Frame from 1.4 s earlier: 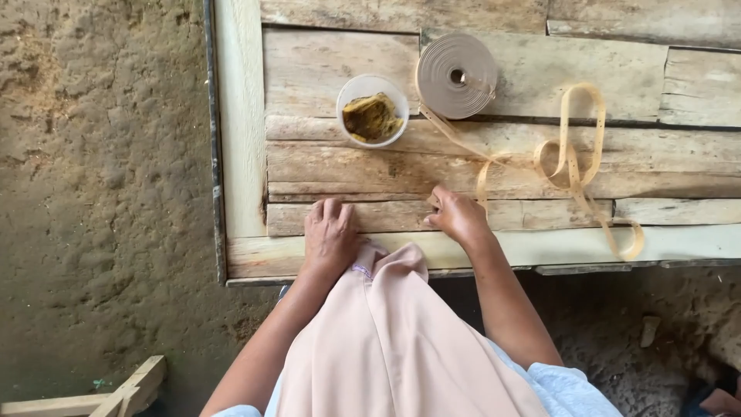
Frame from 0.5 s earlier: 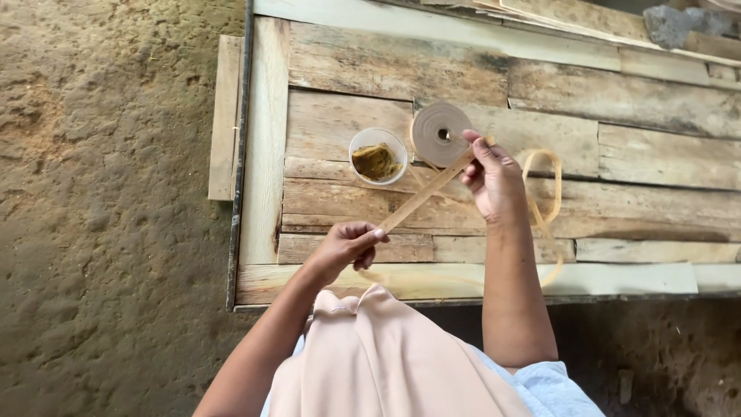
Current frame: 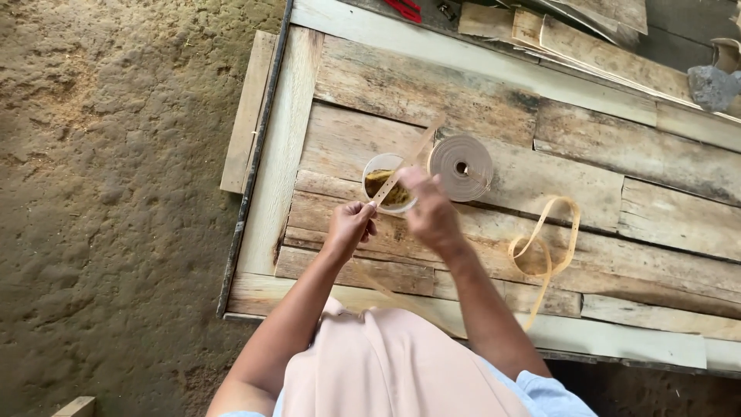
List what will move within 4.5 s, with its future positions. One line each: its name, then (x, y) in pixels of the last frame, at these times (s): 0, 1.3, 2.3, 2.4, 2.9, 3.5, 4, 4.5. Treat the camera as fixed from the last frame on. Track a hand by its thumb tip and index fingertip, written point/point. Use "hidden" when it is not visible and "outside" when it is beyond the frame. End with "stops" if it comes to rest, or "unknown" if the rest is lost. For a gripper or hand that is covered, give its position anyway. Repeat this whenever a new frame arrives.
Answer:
tan perforated paper tape strip: (388, 188) (362, 263) (293, 183) (274, 178) (253, 136) (345, 233) (332, 165) (361, 111)
left hand: (375, 205)/(377, 217) (352, 288)/(360, 283) (291, 167)/(290, 133) (285, 142)/(287, 110) (288, 119)/(293, 81) (289, 84)/(302, 59) (298, 44)/(317, 20) (308, 61)/(323, 33)
right hand: (410, 204)/(397, 179) (348, 200)/(352, 174) (353, 96)/(347, 100) (338, 99)/(334, 103) (298, 96)/(298, 100) (310, 81)/(330, 79) (317, 101)/(334, 96) (339, 57)/(359, 47)

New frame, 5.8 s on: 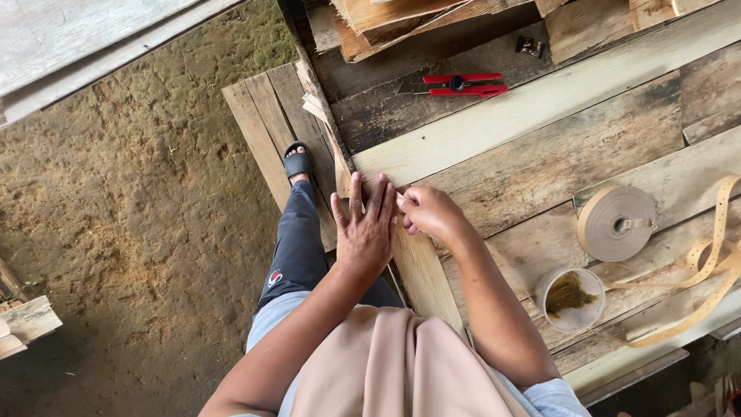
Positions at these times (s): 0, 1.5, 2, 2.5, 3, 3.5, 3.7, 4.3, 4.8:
tan perforated paper tape strip: (399, 202) (419, 209) (397, 231) (396, 234) (400, 216) (455, 257) (459, 264) (478, 227) (511, 245)
left hand: (393, 220)/(392, 186) (421, 210)/(401, 168) (368, 213)/(396, 178) (366, 218)/(402, 195) (374, 219)/(396, 198) (400, 223)/(403, 213) (460, 176)/(469, 141) (454, 184)/(473, 152) (521, 260)/(522, 229)
right hand: (401, 203)/(401, 216) (426, 210)/(428, 184) (393, 209)/(383, 210) (390, 207)/(382, 214) (387, 211)/(385, 222) (448, 215)/(438, 224) (463, 224)/(450, 225) (482, 207)/(465, 200) (527, 233)/(514, 220)

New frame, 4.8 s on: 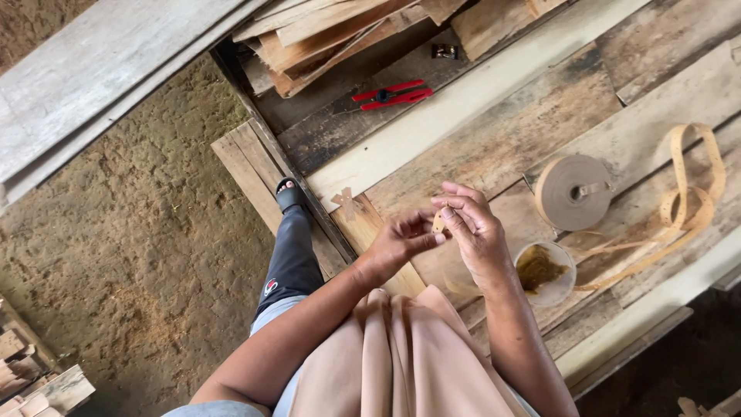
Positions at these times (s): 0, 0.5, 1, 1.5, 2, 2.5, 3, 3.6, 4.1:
tan perforated paper tape strip: (440, 225) (509, 271) (585, 320) (520, 322) (541, 306) (577, 313) (650, 334) (511, 231) (514, 244)
left hand: (453, 237)/(454, 209) (514, 267)/(517, 266) (552, 271)/(551, 263) (553, 260)/(552, 262) (570, 256)/(576, 255) (530, 264)/(542, 247) (534, 262)/(551, 254) (458, 182)/(467, 145) (520, 243)/(514, 250)
right hand: (444, 209)/(435, 201) (496, 297)/(496, 261) (610, 361)/(596, 351) (535, 276)/(573, 233) (567, 264)/(591, 246) (615, 297)/(642, 276) (529, 273)/(563, 231) stops

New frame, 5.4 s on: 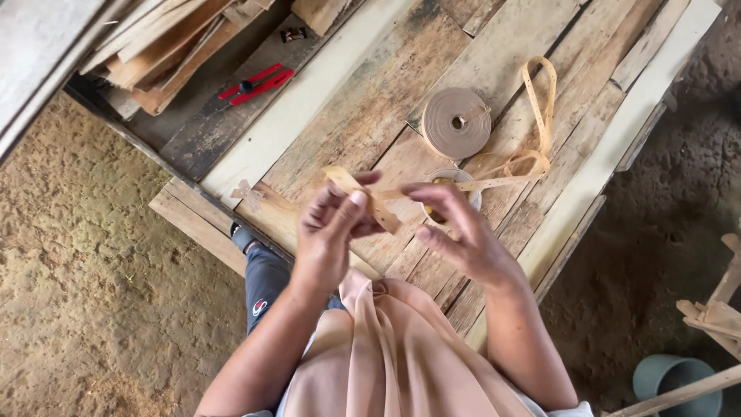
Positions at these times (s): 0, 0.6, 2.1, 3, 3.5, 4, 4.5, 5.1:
tan perforated paper tape strip: (382, 206) (358, 234) (320, 229) (325, 229) (330, 235) (341, 241) (349, 245) (341, 245)
left hand: (361, 193)/(366, 194) (308, 198)/(305, 186) (255, 176)/(246, 176) (274, 185)/(261, 168) (287, 195)/(260, 171) (294, 203)/(260, 170) (298, 208)/(280, 185) (368, 408)/(359, 416)
right hand: (408, 231)/(400, 196) (400, 274)/(400, 277) (356, 259)/(357, 259) (358, 255)/(361, 256) (358, 259)/(363, 257) (373, 270)/(374, 273) (373, 267)/(378, 269) (369, 269)/(371, 275)

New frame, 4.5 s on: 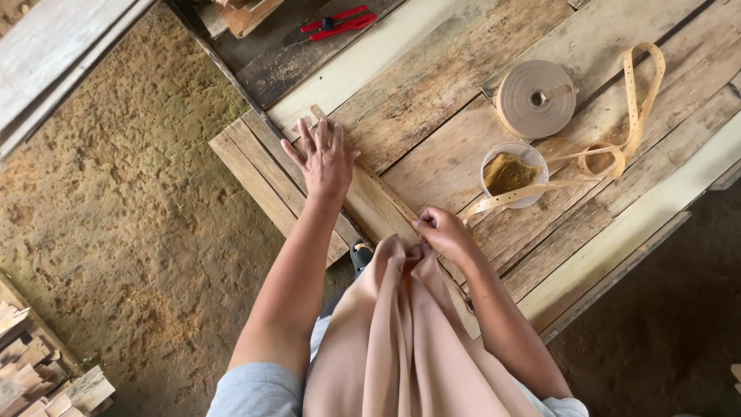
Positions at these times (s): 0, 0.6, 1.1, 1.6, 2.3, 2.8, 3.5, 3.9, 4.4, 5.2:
tan perforated paper tape strip: (396, 202) (388, 199) (397, 204) (400, 208) (408, 217) (411, 215) (419, 229) (404, 216) (400, 214) (419, 232)
left hand: (354, 154)/(341, 127) (381, 364)/(369, 372) (361, 161)/(352, 141) (370, 170)/(355, 143) (378, 177)/(354, 139) (382, 177)/(369, 152) (406, 224)/(398, 195) (318, 155)/(304, 139) (303, 131)/(297, 123) (408, 224)/(404, 202)
right hand: (415, 228)/(419, 233) (411, 228)/(412, 235) (414, 222)/(416, 230) (421, 236)/(422, 238) (429, 250)/(433, 257) (432, 245)/(430, 251) (428, 246)/(428, 255) (428, 248)/(433, 258) (428, 252)/(432, 262) (429, 251)/(428, 256)

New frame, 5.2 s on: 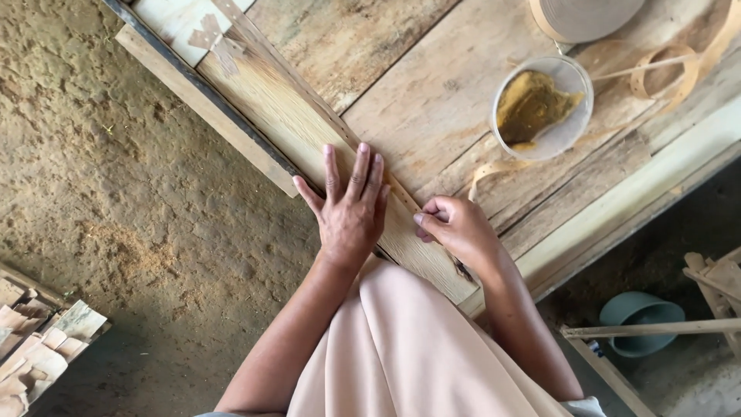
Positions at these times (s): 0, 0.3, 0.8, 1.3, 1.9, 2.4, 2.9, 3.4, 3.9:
tan perforated paper tape strip: (403, 195) (413, 204) (437, 229) (423, 197) (418, 195) (434, 225) (445, 238) (456, 243) (445, 240)
left hand: (387, 185)/(381, 155) (386, 187)/(383, 156) (399, 183)/(385, 157) (396, 180)/(382, 157) (394, 182)/(382, 159) (394, 184)/(381, 160) (395, 182)/(382, 158) (400, 176)/(386, 154) (395, 175)/(384, 153)
right hand: (416, 220)/(414, 223) (434, 236)/(438, 224) (472, 274)/(475, 268) (559, 149)/(532, 176) (509, 131)/(510, 121) (470, 232)/(466, 228) (475, 311)/(465, 285) (501, 286)/(497, 278) (478, 294)/(488, 296)

